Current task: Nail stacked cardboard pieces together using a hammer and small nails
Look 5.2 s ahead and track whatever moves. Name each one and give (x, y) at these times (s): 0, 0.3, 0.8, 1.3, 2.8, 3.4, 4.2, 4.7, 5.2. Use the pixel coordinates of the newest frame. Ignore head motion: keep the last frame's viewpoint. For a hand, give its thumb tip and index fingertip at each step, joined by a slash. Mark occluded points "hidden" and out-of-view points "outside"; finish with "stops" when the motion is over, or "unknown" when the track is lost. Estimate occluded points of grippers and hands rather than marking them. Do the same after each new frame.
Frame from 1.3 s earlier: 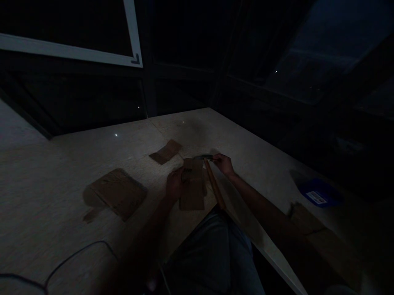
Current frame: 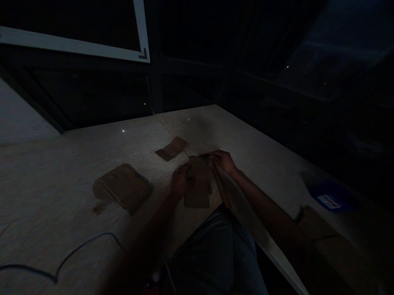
long creased cardboard strip: (198, 184) (197, 183) (197, 186) (198, 184) (191, 182) (192, 213) (307, 276) outside outside
perforated cardboard piece: hidden hidden hidden hidden (197, 157) (180, 173) (274, 225) (310, 244) (334, 248)
small dark nails: (191, 178) (221, 163) (191, 170) (217, 160) stops
left hand: (193, 177)/(191, 164) (194, 176)/(191, 164) (194, 177)/(190, 163) (195, 177)/(191, 165) (194, 171)/(190, 165) (189, 196)/(184, 186) (278, 232)/(269, 227) (312, 239)/(295, 242) (340, 244)/(319, 241)
right hand: (211, 158)/(207, 158) (221, 161)/(218, 161) (189, 168)/(188, 168) (218, 158)/(213, 156) (212, 185)/(211, 181) (219, 184)/(214, 180) (323, 271)/(313, 250) outside outside

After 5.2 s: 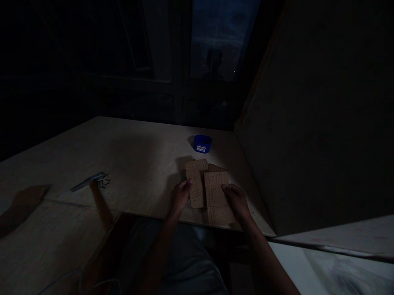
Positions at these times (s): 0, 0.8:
perforated cardboard piece: (196, 183) (204, 179)
left hand: (193, 180)/(194, 184) (200, 175)/(198, 177)
right hand: (224, 185)/(225, 193) (231, 183)/(231, 188)

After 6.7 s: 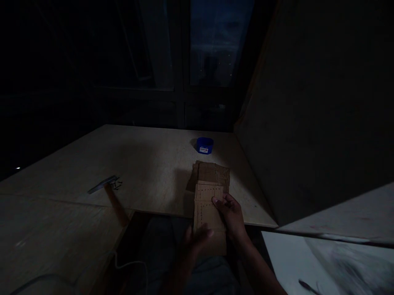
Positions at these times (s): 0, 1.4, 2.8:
long creased cardboard strip: (210, 218) (252, 222) (220, 187)
cardboard piece with white label: (196, 209) (208, 201) (207, 173)
left hand: (206, 228)/(203, 220) (206, 184)/(200, 185) (205, 167)/(207, 160)
right hand: (215, 197)/(215, 197) (249, 198)/(250, 190) (223, 166)/(224, 172)

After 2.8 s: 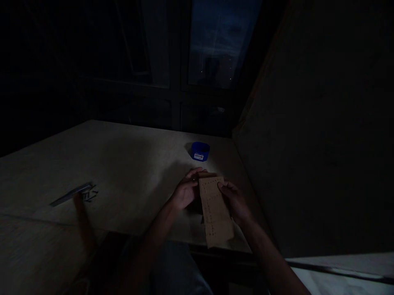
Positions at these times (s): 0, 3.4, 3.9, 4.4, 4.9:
long creased cardboard strip: (215, 211) (210, 210) (205, 196) (203, 195) (202, 194)
cardboard piece with white label: (200, 190) hidden (192, 189) (190, 190) hidden
right hand: (220, 184)/(221, 189) (211, 189)/(210, 191) (210, 177)/(216, 179) (209, 178)/(211, 178) (209, 176)/(212, 178)

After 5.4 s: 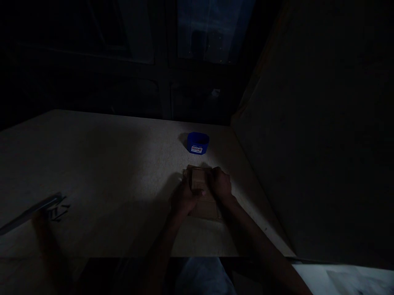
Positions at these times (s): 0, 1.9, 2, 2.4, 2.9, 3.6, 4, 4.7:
long creased cardboard strip: (204, 193) (195, 193) (199, 194) (201, 192) (205, 197) (206, 197) (207, 198) (221, 171)
left hand: (203, 190)/(195, 178) (197, 193)/(195, 180) (201, 193)/(200, 178) (200, 183)/(195, 173) (204, 188)/(201, 174) (191, 183)/(195, 179) (190, 191)/(194, 183) (183, 187)/(189, 183)
right hand: (210, 172)/(211, 174) (213, 181)/(217, 170) (214, 181)/(218, 169) (216, 178)/(217, 169) (215, 178)/(216, 171) (213, 180)/(217, 170) (213, 182)/(212, 173) (242, 181)/(244, 177)

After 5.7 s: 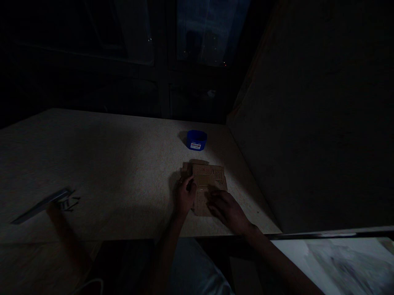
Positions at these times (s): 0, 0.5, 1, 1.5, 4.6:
long creased cardboard strip: (209, 176) (209, 176) (211, 177) (232, 167) (208, 189)
cardboard piece with white label: (204, 203) (204, 203) (204, 203) (206, 193) (209, 210)
left hand: (193, 182)/(194, 176) (191, 180)/(196, 179) (190, 179)/(195, 179) (198, 181)/(192, 175) (202, 201)/(195, 183)
right hand: (212, 207)/(206, 197) (206, 209)/(203, 187) (215, 200)/(210, 199) (247, 176)/(247, 176) (221, 203)/(219, 199)

